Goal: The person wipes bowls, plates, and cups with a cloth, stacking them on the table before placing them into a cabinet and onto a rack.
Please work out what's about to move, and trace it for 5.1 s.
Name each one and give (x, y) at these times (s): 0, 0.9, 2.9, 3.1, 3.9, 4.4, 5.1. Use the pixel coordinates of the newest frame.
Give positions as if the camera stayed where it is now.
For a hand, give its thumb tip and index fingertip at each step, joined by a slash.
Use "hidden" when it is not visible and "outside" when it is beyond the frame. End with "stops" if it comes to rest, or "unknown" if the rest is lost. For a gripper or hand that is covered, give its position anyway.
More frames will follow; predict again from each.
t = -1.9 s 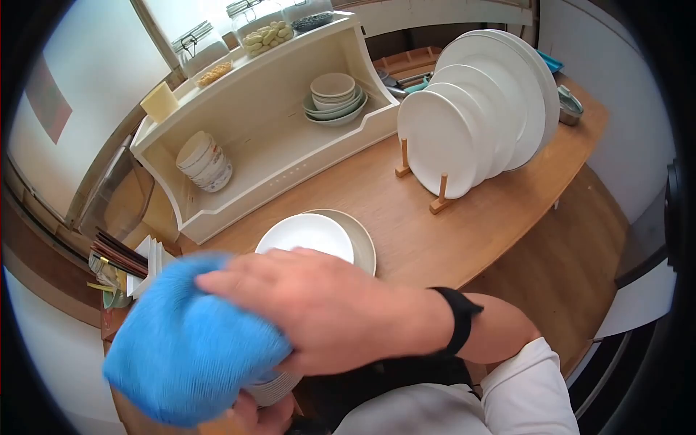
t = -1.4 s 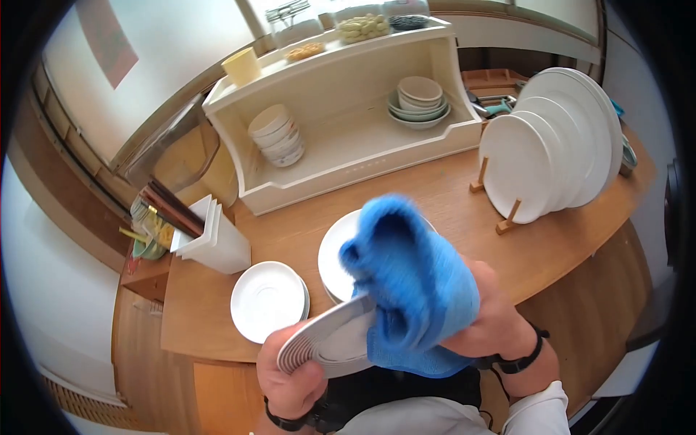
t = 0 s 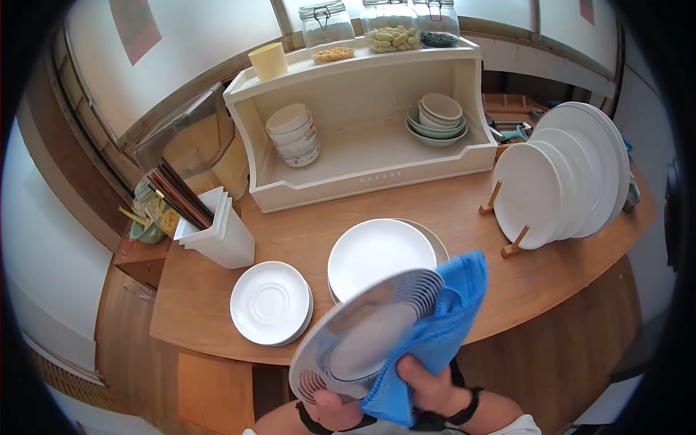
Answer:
blue cloth: (435, 332) (466, 313) (561, 291) (541, 304) (517, 296) stops
plate with striped rim: (364, 339) (382, 350) (416, 344) (306, 319) (260, 301) (267, 301) (256, 301)
left hand: (325, 390)/(335, 323) (331, 379)/(364, 328) (335, 367)/(334, 333) (243, 328)/(232, 295) (218, 297)/(217, 279) (231, 297)/(226, 283) (345, 264)/(327, 245)
right hand: (411, 362)/(406, 322) (424, 364)/(429, 327) (619, 239)/(612, 235) (562, 293)/(548, 283) (516, 301)/(508, 293) (513, 307)/(506, 294) (507, 312)/(500, 303)

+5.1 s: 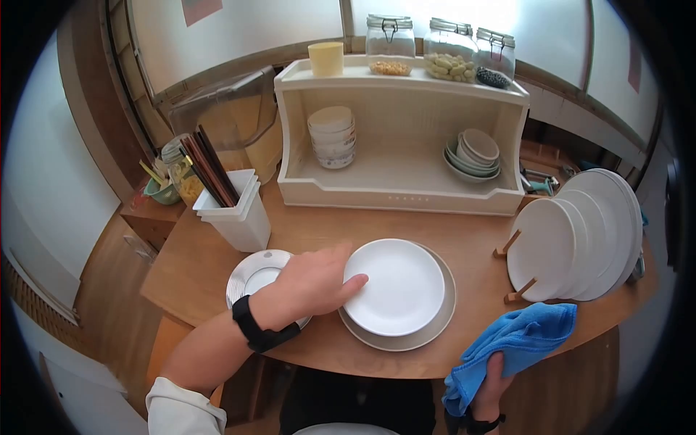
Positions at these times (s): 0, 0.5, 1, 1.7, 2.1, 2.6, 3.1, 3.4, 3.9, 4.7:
blue cloth: (509, 346) (511, 344) (482, 338) (508, 375) (501, 352) (510, 360) (509, 355) (447, 352) (444, 343) (311, 384)
flat white plate: (394, 286) (378, 282) (396, 371) (392, 381) (394, 366) (398, 377) (388, 375) (378, 350) (369, 334) (364, 324)
left hand: (360, 276)/(346, 253) (339, 262)/(337, 257) (344, 380)/(354, 343) (342, 399)/(371, 359) (346, 392)/(373, 339) (346, 395)/(375, 343) (328, 400)/(359, 343) (321, 407)/(331, 351) (313, 376)/(345, 327) (290, 329)/(334, 323)
right hand: (498, 355)/(493, 346) (494, 355)/(492, 344) (445, 375)/(453, 332) (444, 369)/(449, 340) (449, 369)/(472, 333) (453, 356)/(433, 335) (495, 358)/(479, 333) (411, 384)/(427, 343) (414, 364)/(429, 327) (334, 396)/(331, 360)

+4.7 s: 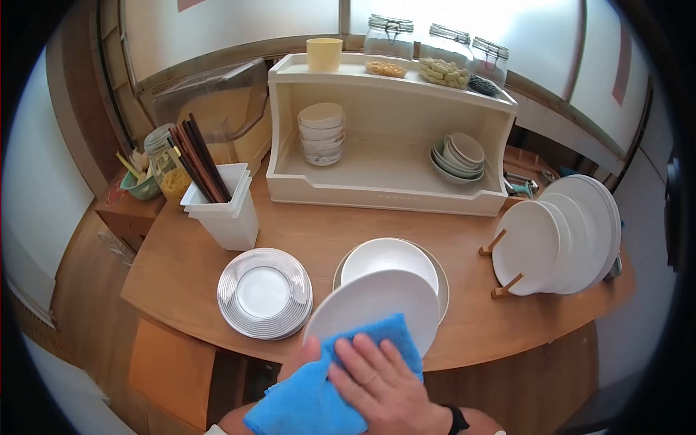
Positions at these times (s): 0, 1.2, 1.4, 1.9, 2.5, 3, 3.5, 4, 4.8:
blue cloth: (326, 386) (418, 325) (452, 327) (454, 343) (469, 355) (500, 330) (498, 327) (499, 329) (504, 331)
flat white plate: (372, 321) (322, 322) (344, 343) (397, 335) (402, 356) (237, 285) (254, 285) (258, 286) (265, 289)
left hand: (303, 331)/(339, 322) (256, 368)/(277, 310) (282, 378)/(284, 318) (351, 394)/(336, 341) (340, 381)/(347, 351) (192, 289)/(202, 274) (214, 285)/(221, 273) (225, 287)/(223, 271) (393, 287)/(385, 254)
right hand: (350, 395)/(346, 359) (398, 350)/(381, 318) (425, 357)/(418, 322) (429, 361)/(430, 329) (461, 354)/(462, 327) (492, 338)/(487, 327) (495, 332)/(488, 322) (493, 337)/(488, 325) (485, 344)/(483, 328)

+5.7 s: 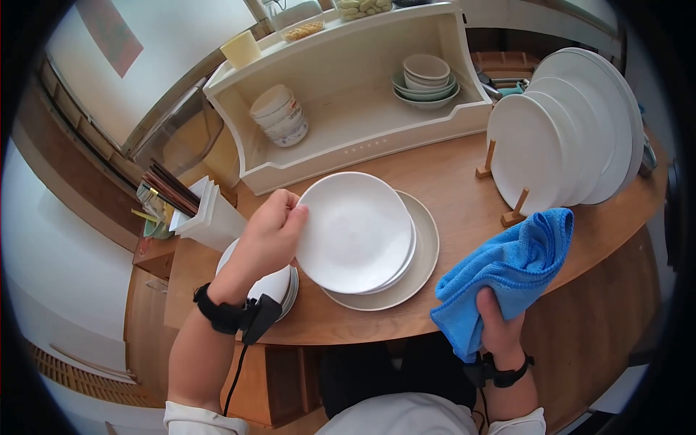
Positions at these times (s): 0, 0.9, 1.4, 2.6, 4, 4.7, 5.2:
blue cloth: (506, 272) (446, 316) (467, 319) (392, 317) (426, 304) (307, 347) (297, 360)
glossy white deep plate: (352, 233) (351, 331) (351, 356) (309, 325) (332, 331) (304, 299) (288, 299)
left hand: (307, 212)/(301, 219) (297, 360)/(316, 310) (296, 389)/(313, 342) (270, 378)/(256, 314) (276, 395)/(300, 316) (263, 348)/(283, 297) (249, 349)/(268, 298)
right hand: (481, 295)/(482, 277) (396, 335)/(398, 301) (417, 350)/(404, 311) (364, 346)/(366, 307) (393, 346)/(407, 298) (315, 365)/(303, 313) (303, 376)/(289, 329)

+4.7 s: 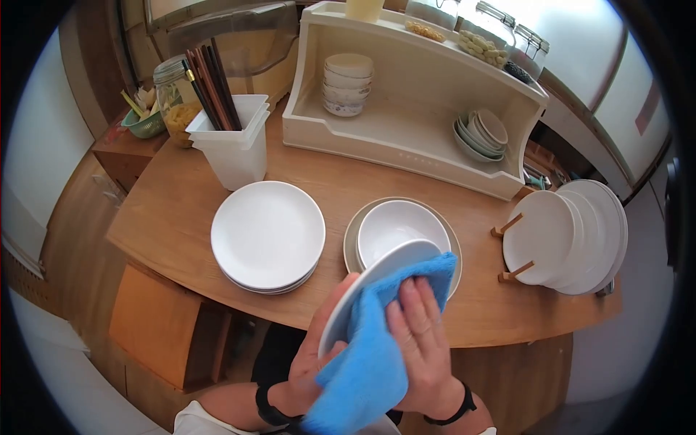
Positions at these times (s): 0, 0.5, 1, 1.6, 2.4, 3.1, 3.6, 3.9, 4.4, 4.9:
blue cloth: (372, 343) (354, 356) (357, 317) (439, 274) (430, 303) (491, 337) (505, 311) stops
glossy white deep plate: (375, 288) (365, 284) (344, 276) (346, 301) (446, 335) (426, 342) (242, 219) (249, 220) (255, 223) (266, 231)
left hand: (336, 339)/(346, 278) (321, 339)/(331, 275) (309, 343)/(306, 267) (281, 349)/(322, 269) (416, 392)/(426, 335) (356, 375)/(363, 326) (187, 232)/(202, 226) (202, 225)/(213, 224) (210, 226)/(220, 221) (227, 231)/(229, 212)
right hand: (366, 362)/(387, 305) (348, 374)/(363, 320) (364, 335)/(379, 278) (402, 312)/(401, 268) (448, 350)/(422, 325) (452, 359)/(462, 328) (493, 322)/(488, 310) (498, 317)/(491, 306) (498, 319)/(491, 305) (496, 323)/(489, 310)

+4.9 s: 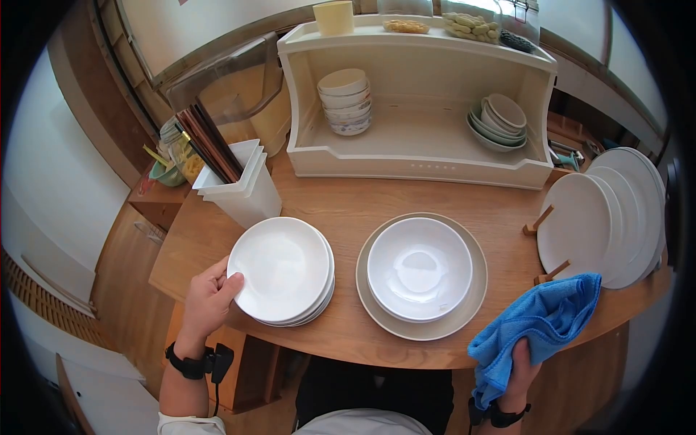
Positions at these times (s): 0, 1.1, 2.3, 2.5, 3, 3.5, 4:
blue cloth: (533, 326) (520, 345) (527, 328) (554, 350) (548, 363) (439, 357) (428, 346)
shallow white bowl: (420, 268) (420, 269) (464, 374) (482, 400) (466, 391) (472, 403) (453, 399)
left hand: (240, 274)/(244, 254) (401, 267)/(389, 229) (423, 405)/(454, 371) outside/(437, 431) outside/(406, 406) outside outside/(384, 416)
right hand: (523, 341)/(518, 325) (485, 363)/(507, 336) (494, 346)/(500, 308) (504, 350)/(499, 307) (596, 341)/(557, 331) (540, 374)/(503, 352) (464, 400)/(471, 352)

